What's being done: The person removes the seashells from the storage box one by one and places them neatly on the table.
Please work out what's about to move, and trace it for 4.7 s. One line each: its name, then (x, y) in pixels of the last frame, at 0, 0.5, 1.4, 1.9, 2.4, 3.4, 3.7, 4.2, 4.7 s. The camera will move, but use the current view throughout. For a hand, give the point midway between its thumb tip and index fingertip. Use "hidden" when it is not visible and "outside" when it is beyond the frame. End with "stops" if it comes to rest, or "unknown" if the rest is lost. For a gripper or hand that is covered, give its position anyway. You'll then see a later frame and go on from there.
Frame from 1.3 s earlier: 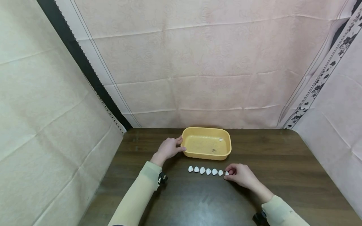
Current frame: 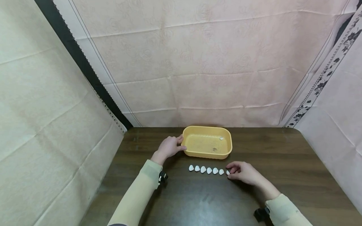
right hand: (226, 173) (227, 169) (216, 147) (213, 149) (212, 150) (210, 153) (210, 153) stops

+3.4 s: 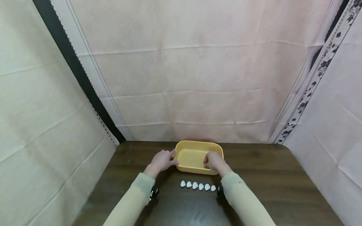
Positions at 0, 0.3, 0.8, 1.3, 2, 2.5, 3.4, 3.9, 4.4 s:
small white seashell: hidden hidden hidden hidden (204, 157) (210, 159) (223, 173) (227, 184) (227, 188)
right hand: (203, 165) (203, 165) (202, 164) (201, 163) (202, 157) (208, 161) (221, 174) (225, 186) (224, 190)

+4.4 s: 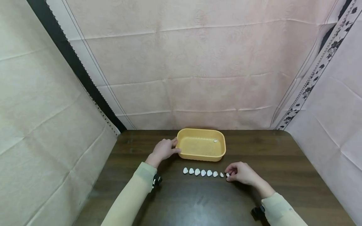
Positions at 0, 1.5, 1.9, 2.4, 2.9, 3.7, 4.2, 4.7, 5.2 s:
small white seashell: (215, 141) (215, 141) (215, 141) (215, 141) (215, 141) (215, 141) (215, 141) (198, 140) (198, 141)
right hand: (225, 177) (224, 177) (224, 168) (212, 148) (205, 140) (202, 141) (204, 142) (202, 145) (201, 145)

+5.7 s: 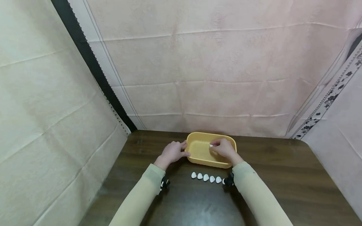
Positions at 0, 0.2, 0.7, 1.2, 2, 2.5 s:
small white seashell: (211, 146) (213, 144) (226, 151) (246, 170) (248, 188) (247, 187)
right hand: (209, 147) (211, 145) (223, 150) (240, 168) (241, 185) (241, 186)

